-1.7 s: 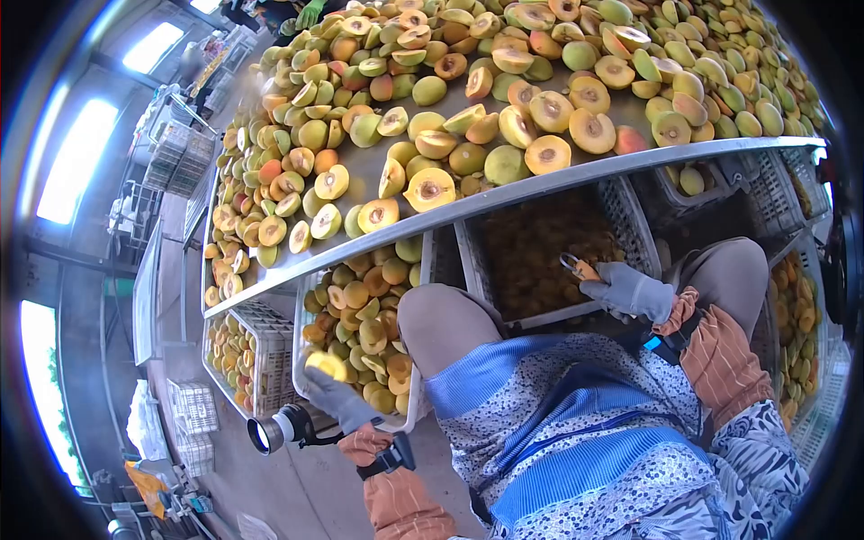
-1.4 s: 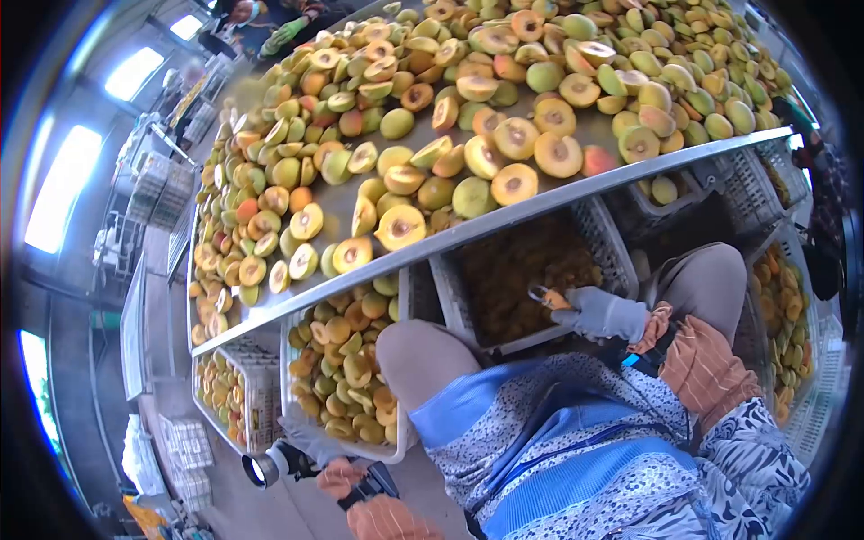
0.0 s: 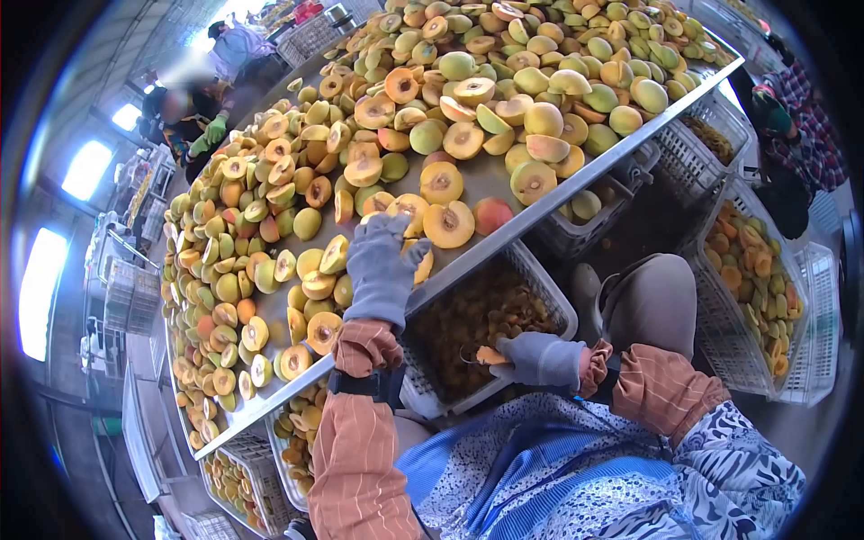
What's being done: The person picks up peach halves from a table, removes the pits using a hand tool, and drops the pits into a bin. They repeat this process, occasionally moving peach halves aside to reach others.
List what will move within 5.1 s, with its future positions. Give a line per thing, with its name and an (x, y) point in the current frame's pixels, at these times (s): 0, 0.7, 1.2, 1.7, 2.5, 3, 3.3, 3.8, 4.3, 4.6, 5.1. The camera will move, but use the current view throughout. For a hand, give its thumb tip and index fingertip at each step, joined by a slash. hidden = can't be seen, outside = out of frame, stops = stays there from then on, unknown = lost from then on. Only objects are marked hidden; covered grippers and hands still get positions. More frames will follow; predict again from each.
pitting tool with orange handle: (489, 356) (496, 302) (471, 354) (472, 353) (478, 367) (474, 370) (472, 366) (472, 376) (513, 325) (469, 362) (491, 355)
large yellow peach half: (417, 262) (442, 338) (448, 356) (452, 355) (459, 365) (450, 362) (445, 360) (452, 359) (436, 356) (438, 354) (317, 444)
left hand: (421, 249)/(405, 219) (461, 355)/(428, 320) (404, 358)/(433, 336) (407, 354)/(434, 336) (421, 330)/(463, 341) (401, 342)/(439, 343) (402, 336)/(445, 331) (411, 350)/(444, 341) (388, 357)/(426, 335) (399, 361)/(429, 332) (275, 442)/(270, 439)
right hand: (497, 369)/(505, 358) (494, 327)/(499, 326) (479, 375)/(488, 361) (483, 372)/(492, 356) (490, 387)/(487, 370) (478, 390)/(481, 374) (477, 389)/(489, 387) (474, 394)/(492, 404) (500, 360)/(503, 361) (483, 382)/(489, 365) (504, 371)/(512, 358)

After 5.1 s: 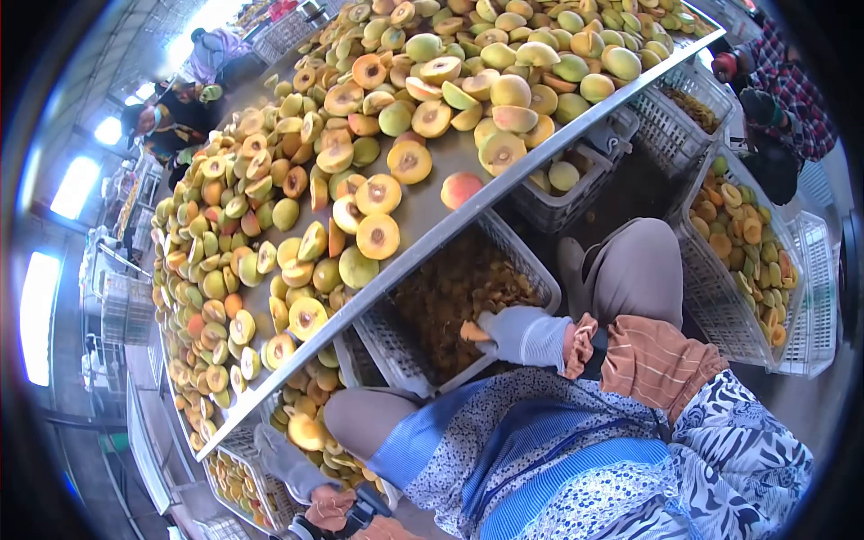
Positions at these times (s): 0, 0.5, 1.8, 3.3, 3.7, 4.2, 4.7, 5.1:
pitting tool with orange handle: (471, 331) (473, 322) (446, 326) (475, 306) (461, 339) (450, 332) (434, 303) (440, 342)
red-blushed peach half: (462, 190) (465, 194) (422, 322) (423, 327) (292, 448) hidden hidden hidden
orange peach half: (335, 238) (335, 238) (335, 238) (335, 238) (335, 238) (338, 233) (381, 337) (409, 339)
left hand: (265, 431)/(260, 430) (454, 201)/(480, 174) (398, 325)/(411, 306) (382, 314)/(405, 310) (260, 437)/(249, 431) (343, 246)/(334, 212) (360, 327)/(375, 315) (365, 342)/(398, 325)
right hand: (485, 346)/(493, 333) (485, 337)/(491, 323) (446, 345)/(456, 342) (479, 328)/(498, 323) (470, 349)/(482, 337) (462, 343)/(472, 332) (437, 324)/(445, 329) (443, 364)/(454, 354)

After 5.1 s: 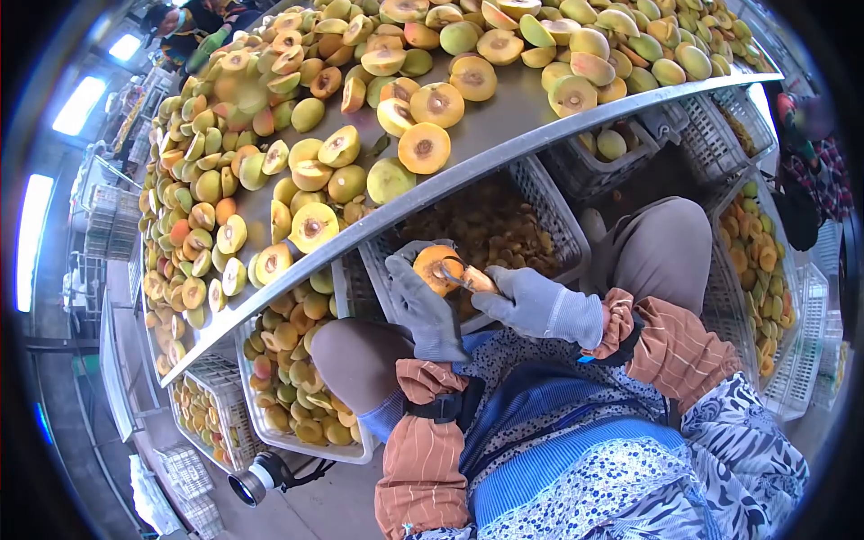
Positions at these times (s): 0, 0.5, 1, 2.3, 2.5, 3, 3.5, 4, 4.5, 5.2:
pitting tool with orange handle: (474, 278) (474, 276) (474, 281) (486, 294) (484, 296) (516, 246) (490, 284) (485, 279) (486, 277) (475, 277)
orange peach half: (437, 269) (450, 261) (450, 264) (469, 279) (468, 279) (444, 256) hidden hidden hidden hidden
olive-yellow peach half: (347, 184) (347, 184) (347, 184) (347, 184) (347, 184) (347, 184) (347, 184) (347, 184) (343, 157) (442, 265)
yellow-orange peach half: (312, 174) (312, 174) (312, 174) (312, 174) (312, 174) (312, 174) (312, 174) (313, 138) stops
yellow peach half with red center: hidden hidden hidden hidden hidden (307, 203) (307, 203) (304, 199) (297, 200) (287, 201)
left hand: (386, 263)/(424, 251) (405, 253)/(448, 245) (405, 254)/(445, 249) (434, 243)/(476, 268) (426, 247)/(468, 265) (386, 239)/(450, 233) (229, 347)/(219, 340) (305, 192)/(305, 162) (358, 166)/(340, 150) (402, 263)/(428, 244)
right hand: (475, 303)/(484, 296) (477, 300)/(487, 286) (481, 306)/(481, 287) (493, 318)/(505, 326) (490, 319)/(508, 329) (529, 262)/(545, 289) (495, 303)/(510, 288) (494, 295)/(509, 284) (494, 295)/(512, 284) (484, 299)/(498, 286)

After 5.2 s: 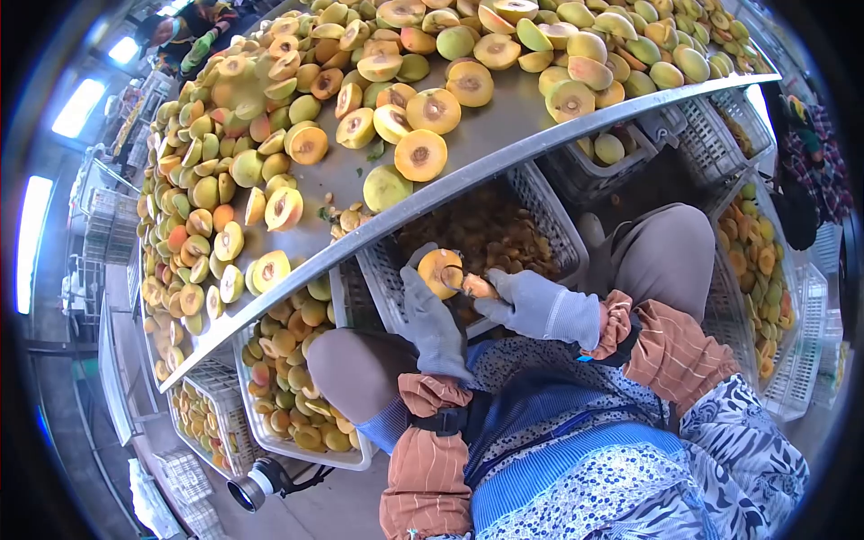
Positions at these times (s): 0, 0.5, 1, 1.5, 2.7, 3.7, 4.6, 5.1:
pitting tool with orange handle: (473, 285) (474, 283) (476, 281) (474, 295) (504, 275) (490, 275) (482, 268) (477, 272)
olive-yellow peach half: (439, 273) (447, 275) (447, 271) (451, 280) (259, 412) hidden hidden hidden
green peach half: (387, 188) (387, 188) (387, 188) (387, 188) (387, 188) (393, 191) (441, 265) (452, 267)
left hand: (398, 272)/(425, 252) (413, 274)/(423, 261) (386, 273)/(426, 248) (404, 253)/(460, 260) (261, 408)/(219, 421) (405, 175)/(375, 153) (403, 257)/(428, 236) (427, 261)/(435, 246)
right hand: (481, 307)/(495, 294) (482, 307)/(491, 291) (479, 309)/(486, 304) (481, 317)/(490, 311) (509, 297)/(521, 285) (497, 294)/(510, 282) (487, 291)/(492, 282) (478, 293)/(489, 280)

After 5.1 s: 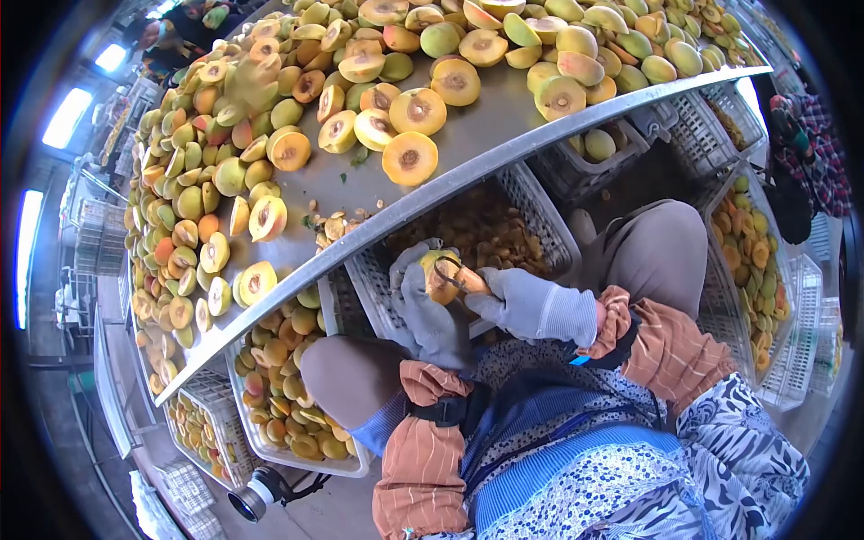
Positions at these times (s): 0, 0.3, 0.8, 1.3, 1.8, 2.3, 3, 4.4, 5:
pitting tool with orange handle: (467, 278) (462, 290) (469, 299) (470, 300) (469, 307) (501, 263) (477, 288) (463, 280) (462, 288)
green peach half: (441, 274) (439, 276) (446, 280) (448, 279) (453, 283) (432, 273) (277, 399) hidden hidden
large golden peach half: (257, 283) (257, 283) (257, 283) (257, 283) (257, 283) (257, 283) (257, 283) (432, 271) (437, 273)
left hand: (415, 269)/(423, 252) (404, 271)/(421, 259) (393, 264)/(435, 258) (393, 260)/(440, 257) (402, 261)/(446, 263) (365, 269)/(432, 248) (233, 385)/(244, 374) (381, 267)/(412, 248) (383, 266)/(425, 250)
right hand: (469, 300)/(480, 286) (467, 319)/(472, 305) (471, 320)/(474, 303) (476, 323)/(482, 325) (472, 331)/(492, 343) (509, 287)/(521, 296) (495, 304)/(501, 284) (468, 303)/(480, 291) (472, 313)/(475, 294)

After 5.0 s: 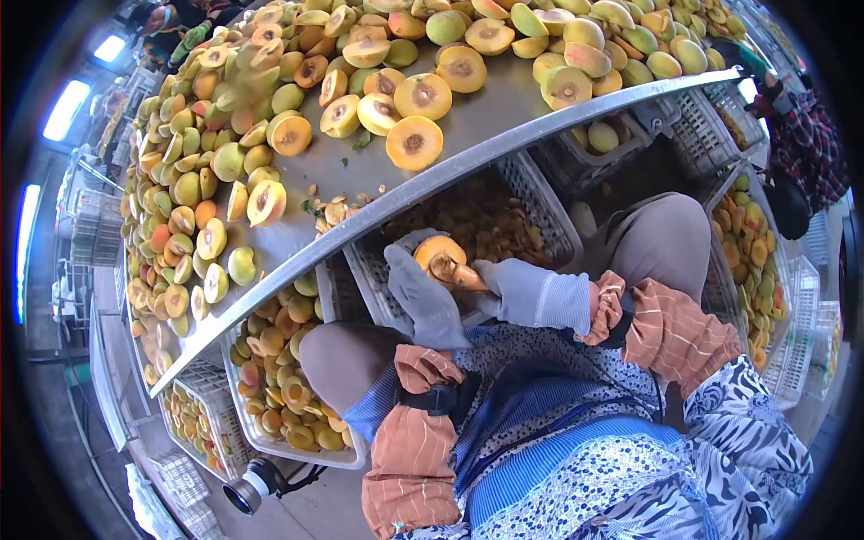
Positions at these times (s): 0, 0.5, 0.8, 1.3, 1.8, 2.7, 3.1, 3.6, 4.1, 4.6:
left hand: (385, 250)/(428, 236) (396, 233)/(449, 249) (389, 243)/(443, 247) (407, 220)/(462, 243) (384, 252)/(433, 241) (402, 254)/(430, 239) (408, 242)/(436, 229) (411, 248)/(444, 249) (398, 253)/(441, 250) (450, 326)/(442, 308)
right hand: (475, 301)/(477, 282) (478, 310)/(481, 292) (470, 309)/(474, 300) (469, 306)/(482, 316) (461, 309)/(475, 320) (466, 305)/(472, 300) (473, 298)/(482, 302) (473, 318)/(490, 326) (471, 315)/(484, 308) (475, 310)/(476, 291)

